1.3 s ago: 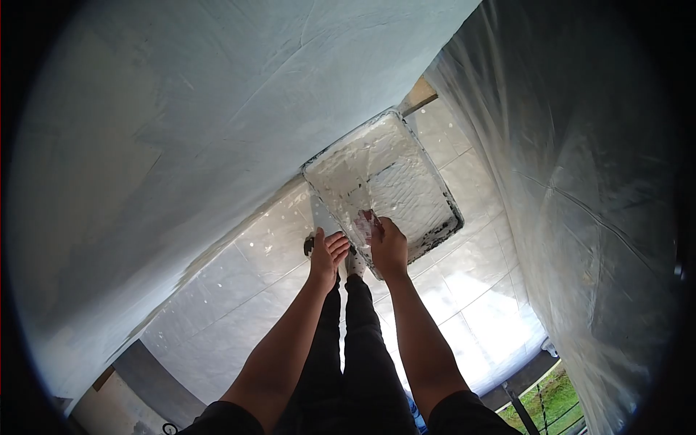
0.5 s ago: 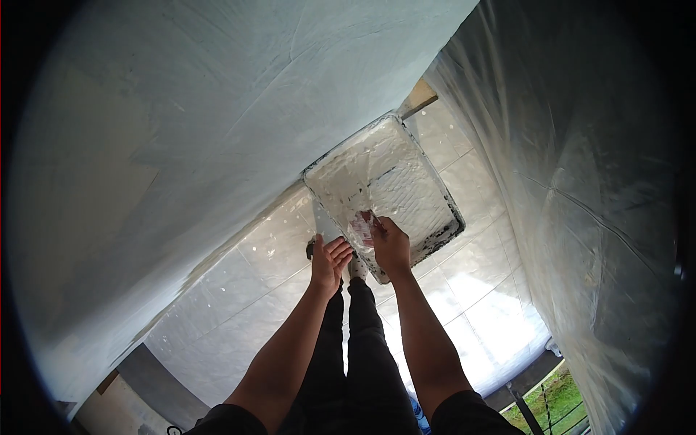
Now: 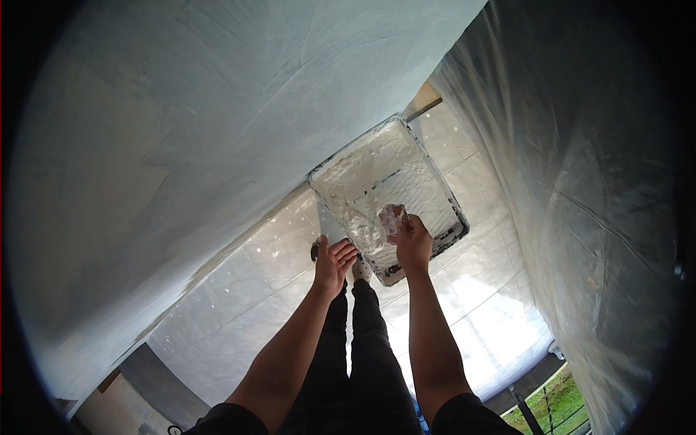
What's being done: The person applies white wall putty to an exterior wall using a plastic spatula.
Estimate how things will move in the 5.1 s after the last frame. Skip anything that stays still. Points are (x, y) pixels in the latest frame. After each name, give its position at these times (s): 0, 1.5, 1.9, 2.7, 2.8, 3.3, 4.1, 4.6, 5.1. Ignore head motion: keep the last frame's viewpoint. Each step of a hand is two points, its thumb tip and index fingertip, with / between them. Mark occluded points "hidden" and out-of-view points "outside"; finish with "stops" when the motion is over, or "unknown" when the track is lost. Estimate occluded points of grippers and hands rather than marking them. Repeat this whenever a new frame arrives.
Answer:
red plastic putty spatula: (393, 221) (373, 215) (365, 235) (382, 257) (391, 254) (355, 261) (371, 243) (372, 239) (389, 226)
right hand: (398, 225)/(399, 222) (377, 214)/(376, 211) (371, 256)/(367, 237) (386, 272)/(387, 267) (385, 270)/(389, 267) (344, 272)/(349, 267) (385, 243)/(387, 239) (385, 237)/(386, 231) (404, 227)/(398, 221)

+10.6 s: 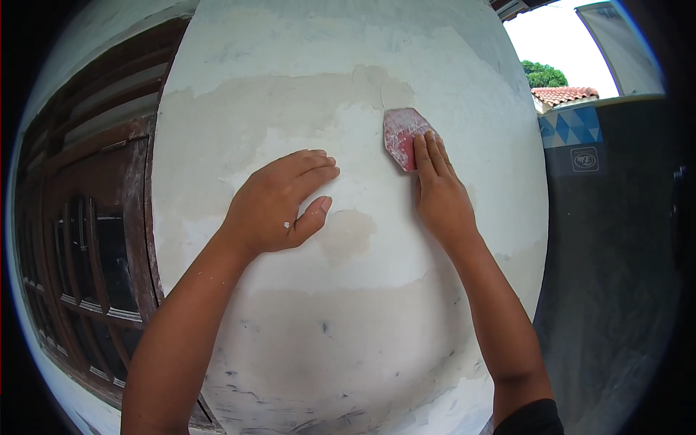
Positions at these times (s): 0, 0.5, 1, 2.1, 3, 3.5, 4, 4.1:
red plastic putty spatula: (407, 138) (406, 142) (407, 148) (426, 115) (411, 130) (401, 143) (400, 144) (402, 152)
right hand: (428, 171)/(423, 136) (427, 174)/(422, 139) (430, 178)/(424, 142) (443, 149)/(441, 116) (434, 163)/(428, 127) (424, 176)/(418, 141) (422, 177)/(418, 141) (425, 186)/(420, 150)

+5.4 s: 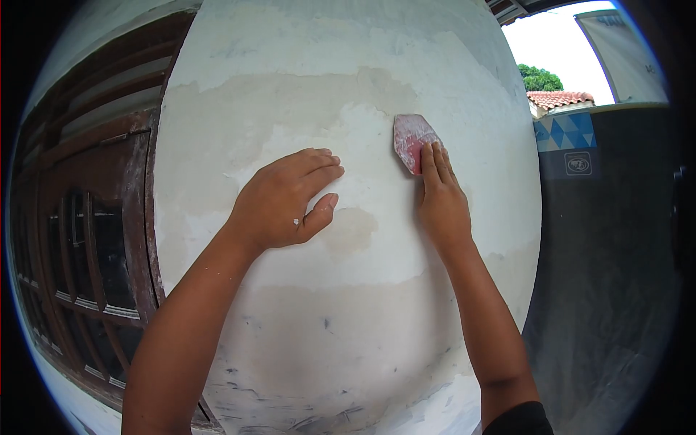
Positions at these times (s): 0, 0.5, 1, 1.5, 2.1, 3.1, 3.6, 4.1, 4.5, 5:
red plastic putty spatula: (415, 142) (395, 140) (397, 137) (435, 188) (440, 411) outside outside outside outside outside
right hand: (430, 178)/(430, 146) (415, 178)/(412, 143) (419, 173)/(415, 139) (448, 230)/(449, 200) (451, 420)/(445, 414) outside outside outside outside outside

